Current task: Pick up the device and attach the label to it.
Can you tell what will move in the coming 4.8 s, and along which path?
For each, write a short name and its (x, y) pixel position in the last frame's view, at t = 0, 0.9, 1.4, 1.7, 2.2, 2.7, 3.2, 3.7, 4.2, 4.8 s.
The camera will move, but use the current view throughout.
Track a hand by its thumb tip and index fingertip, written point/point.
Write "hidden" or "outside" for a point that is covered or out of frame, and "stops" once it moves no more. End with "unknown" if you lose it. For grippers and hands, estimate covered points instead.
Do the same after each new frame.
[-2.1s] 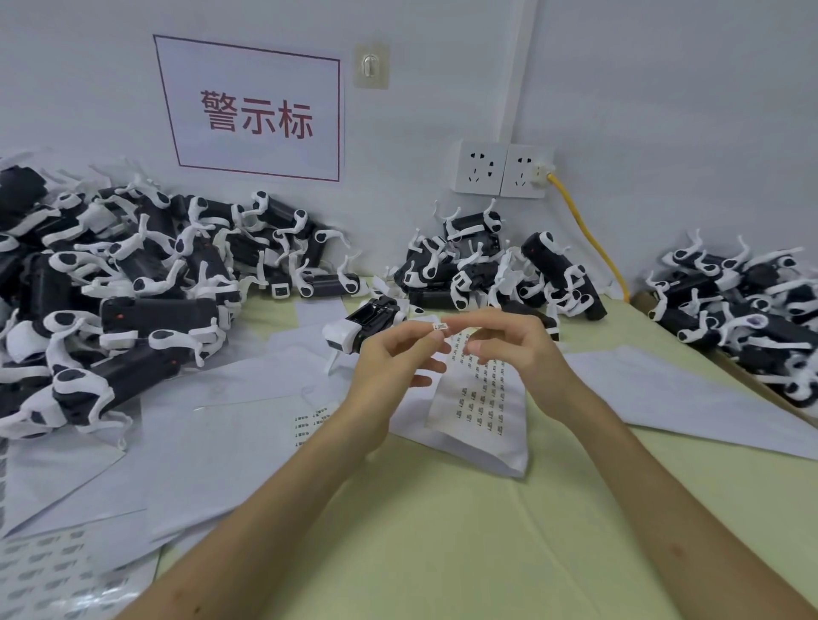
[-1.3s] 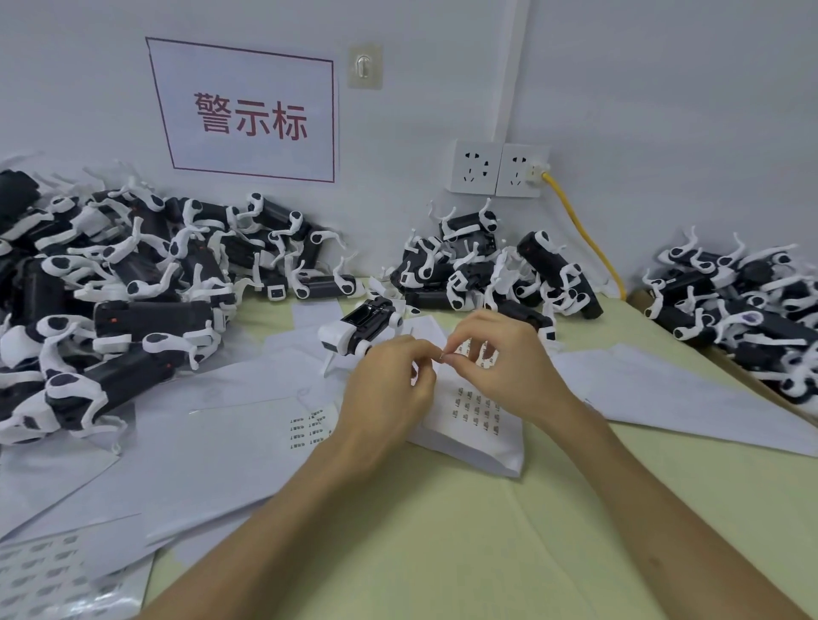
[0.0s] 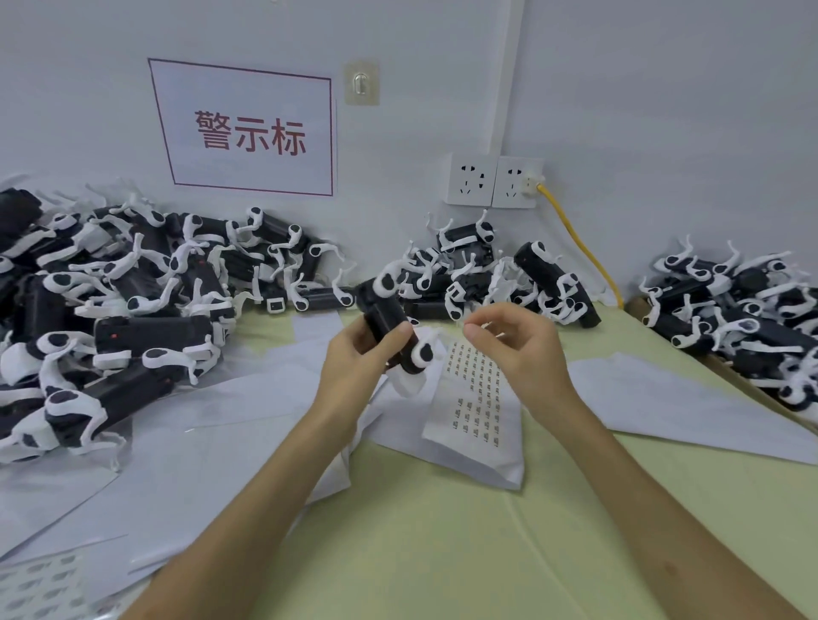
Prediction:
black and white robot dog toy: (391, 327) (431, 357) stops
small white label sticker: (465, 322) (446, 339) stops
left hand: (404, 329)/(403, 322) (456, 361)/(438, 348) (457, 364)/(436, 349) (457, 367)/(436, 350) (456, 368)/(431, 347) (460, 376)/(434, 355) (459, 375)/(443, 356) (451, 358)/(441, 360) (455, 367)/(436, 353) (457, 372)/(431, 352)
right hand: (462, 329)/(464, 328) (449, 336)/(445, 335) (450, 337)/(446, 339) (448, 339)/(444, 341) (448, 340)/(444, 340) (446, 344)/(450, 352) (448, 344)/(450, 348) (447, 342)/(445, 348) (448, 341)/(442, 345) (448, 340)/(439, 342)

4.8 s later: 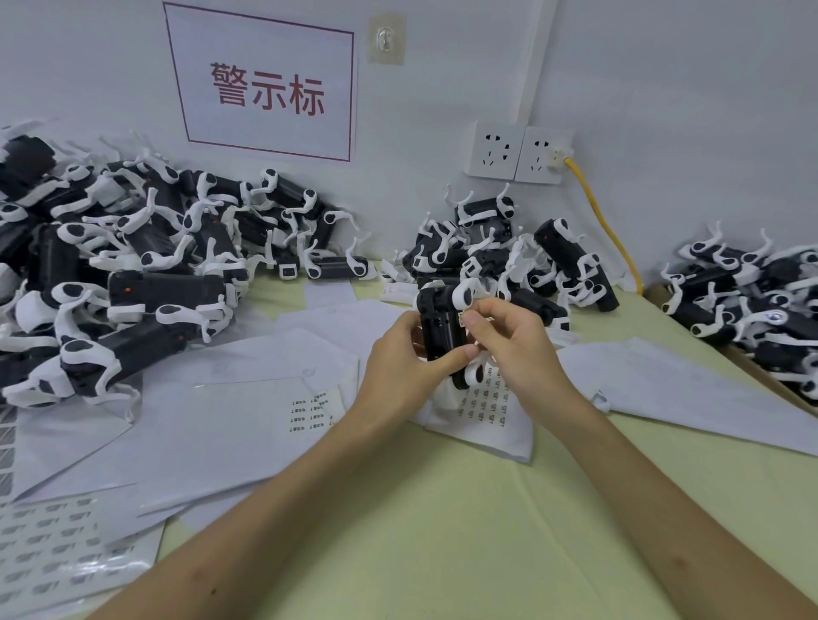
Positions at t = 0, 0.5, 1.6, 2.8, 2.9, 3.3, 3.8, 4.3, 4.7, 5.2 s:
black and white robot dog toy: (444, 332) (441, 336) (440, 345) (435, 348) (425, 340) (469, 344) hidden hidden hidden hidden
black and white robot dog toy: (166, 291) (166, 291) (166, 291) (166, 291) (166, 291) (166, 291) (166, 291) (166, 291) (157, 294) (239, 291)
small white label sticker: (463, 317) (458, 319) hidden (449, 322) (434, 314) hidden hidden hidden hidden hidden
left hand: (473, 345)/(446, 325) (474, 351)/(437, 331) (451, 319)/(457, 346) (398, 284)/(421, 331) (381, 288)/(420, 335) (394, 300)/(429, 340) (395, 307)/(415, 324) (379, 312)/(360, 283) (244, 307)/(192, 258) (293, 313)/(279, 261)
right hand: (465, 313)/(456, 315) (461, 316)/(455, 318) (458, 320)/(458, 344) (504, 327)/(464, 306) (493, 334)/(473, 318) (508, 324)/(496, 324) (581, 303)/(575, 297) (468, 364)/(471, 333) stops

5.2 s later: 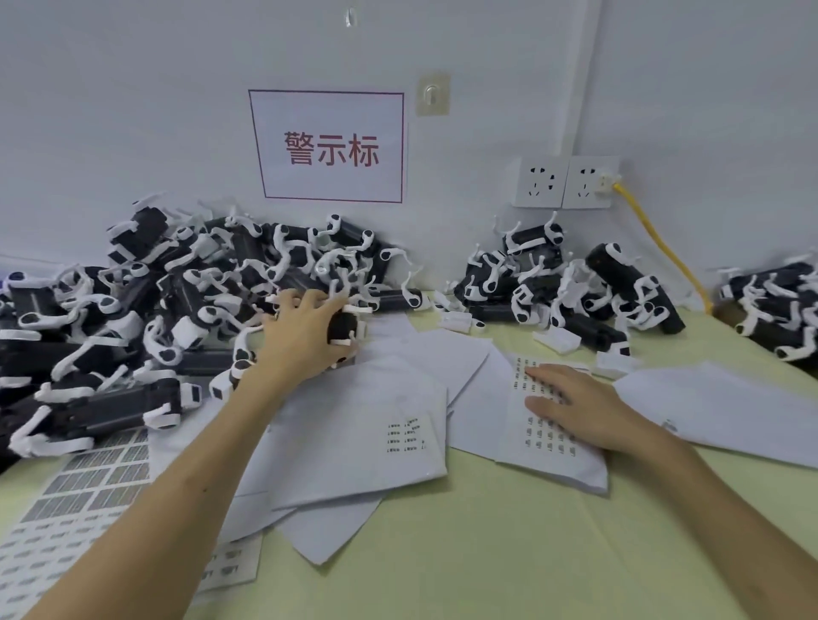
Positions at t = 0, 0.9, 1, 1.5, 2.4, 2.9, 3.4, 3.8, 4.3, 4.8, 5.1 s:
black and white robot dog toy: (313, 327) (372, 336) (373, 333) (403, 294) (474, 353) stops
narrow white sheet of labels: (547, 419) (547, 419) (547, 419) (547, 419) (566, 364) (557, 405) (533, 401) (529, 407) (523, 402) (549, 402) (558, 409)
small white label sticker: hidden hidden hidden hidden hidden hidden hidden hidden (519, 370) (529, 341) (521, 334)
left hand: (357, 345)/(344, 298) (390, 284)/(385, 290) (372, 273)/(370, 288) (353, 198)/(372, 216) (482, 325)/(456, 297) (523, 385)/(537, 379) (514, 370)/(525, 357) (517, 379)/(523, 364) (509, 369)/(501, 361) (517, 387)/(493, 328) (519, 352)/(534, 345)
right hand: (526, 394)/(525, 363) (527, 393)/(524, 361) (526, 394)/(523, 360) (530, 394)/(556, 347) (572, 327)/(573, 330) (546, 345)/(519, 338) (526, 390)/(523, 366) (519, 390)/(518, 365) (518, 379)/(521, 372) (570, 364)/(532, 343) (569, 361)/(528, 335)

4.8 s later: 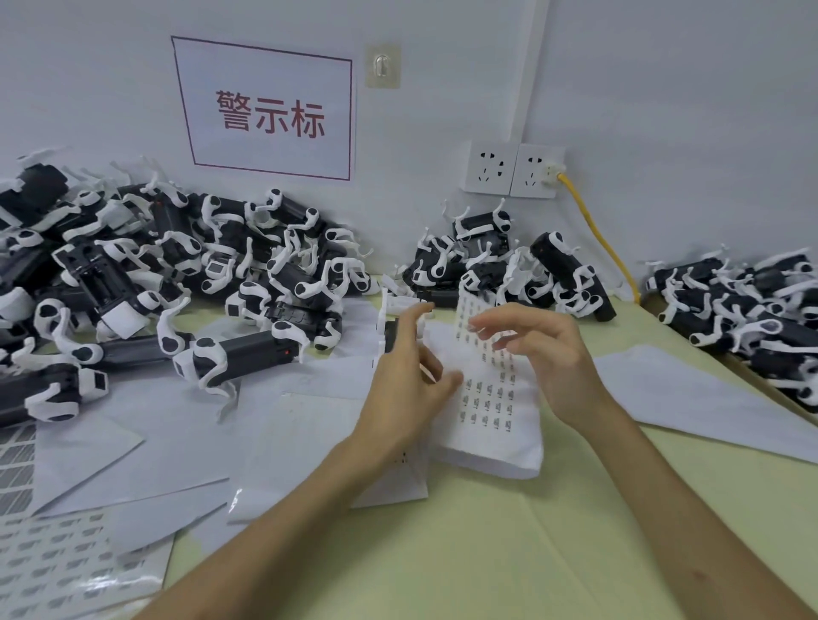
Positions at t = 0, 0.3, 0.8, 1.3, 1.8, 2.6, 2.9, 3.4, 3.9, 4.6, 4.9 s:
black and white robot dog toy: (394, 332) (394, 332) (394, 332) (394, 332) (403, 345) (441, 293) (501, 307) (475, 331) (477, 321) (451, 326) (459, 340)
small white label sticker: (470, 325) (463, 318) (458, 332) (456, 352) (474, 319) hidden hidden hidden hidden hidden (486, 323)
left hand: (459, 371)/(437, 312) (460, 336)/(475, 329) (455, 337)/(458, 352) (452, 352)/(449, 363) (383, 354)/(399, 355) (399, 334)/(412, 317) (454, 356)/(472, 327) (443, 328)/(434, 310) (429, 326)/(421, 324) (452, 338)/(449, 318) (474, 356)/(452, 331)
right hand: (509, 348)/(473, 327) (509, 345)/(470, 319) (482, 340)/(462, 322) (460, 354)/(459, 346) (481, 336)/(471, 321) (471, 330)/(480, 288) (483, 320)/(510, 272) (463, 360)/(500, 265) (493, 323)/(525, 263) (526, 303)/(518, 292) (481, 326)/(482, 325)

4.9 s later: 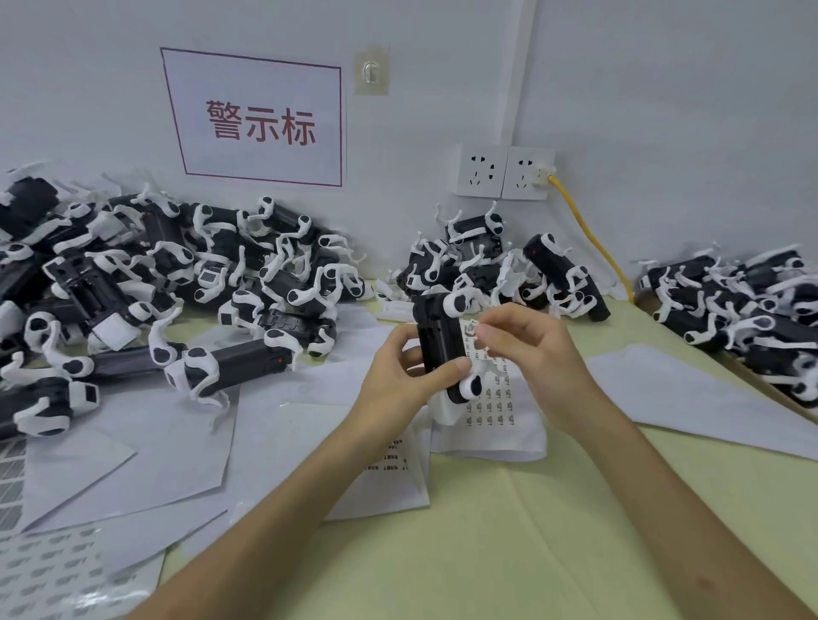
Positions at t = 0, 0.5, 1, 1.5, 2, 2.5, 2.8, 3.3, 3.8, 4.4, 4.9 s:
black and white robot dog toy: (442, 346) (444, 356) (444, 356) (441, 356) (440, 356) (442, 355) (442, 352) (430, 360) (432, 365) (429, 377) (427, 379)
small white label sticker: (478, 326) (467, 335) (464, 337) (461, 336) (462, 337) (467, 339) (461, 336) (448, 349) hidden hidden hidden
left hand: (466, 360)/(445, 335) (478, 373)/(455, 338) (476, 376)/(451, 341) (475, 376)/(449, 340) (474, 377)/(447, 342) (482, 375)/(456, 340) (462, 369)/(459, 345) (446, 332)/(463, 347) (427, 336)/(458, 374) (437, 358)/(426, 383) (411, 363)/(437, 375)
right hand: (473, 330)/(474, 328) (468, 335)/(466, 339) (465, 336)/(463, 340) (461, 335)/(461, 339) (462, 337)/(460, 340) (462, 339)/(469, 348) (462, 336)/(465, 343) (450, 351)/(443, 353) (450, 357)/(451, 361) stops

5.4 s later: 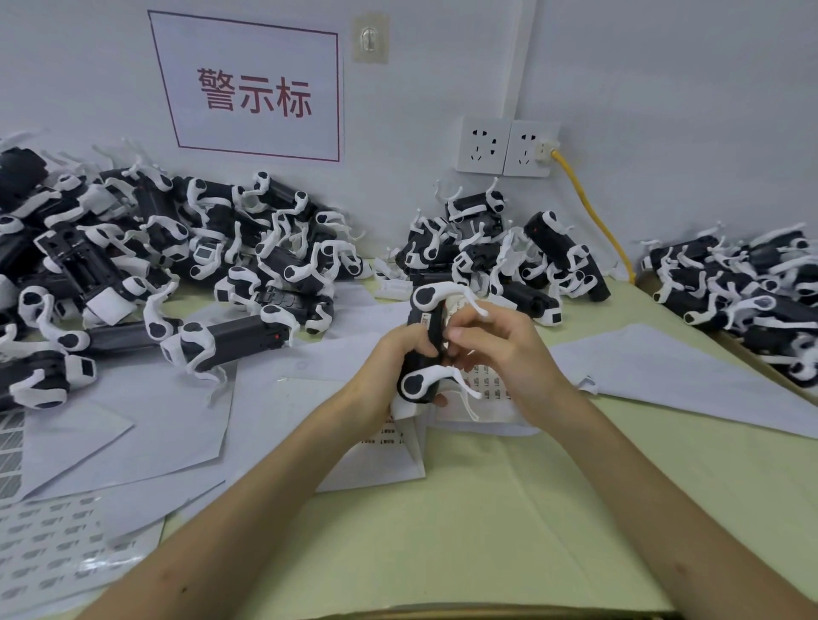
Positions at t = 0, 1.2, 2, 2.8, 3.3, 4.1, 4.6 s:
black and white robot dog toy: (424, 345) (451, 330) hidden hidden hidden hidden hidden
black and white robot dog toy: (231, 340) (231, 340) (242, 339) (386, 275) (475, 285) (490, 269) (435, 298)
left hand: (433, 355)/(457, 356) (417, 285)/(428, 321) (289, 355)/(282, 313) (364, 320)/(395, 248) (458, 356)/(462, 299) (444, 336)/(435, 335) (434, 300)/(452, 322)
right hand: (450, 335)/(450, 340) (494, 296)/(469, 306) (631, 266)/(601, 258) (492, 310)/(448, 298) (466, 325)/(464, 285) (498, 311)/(497, 283) (445, 342)/(444, 301)

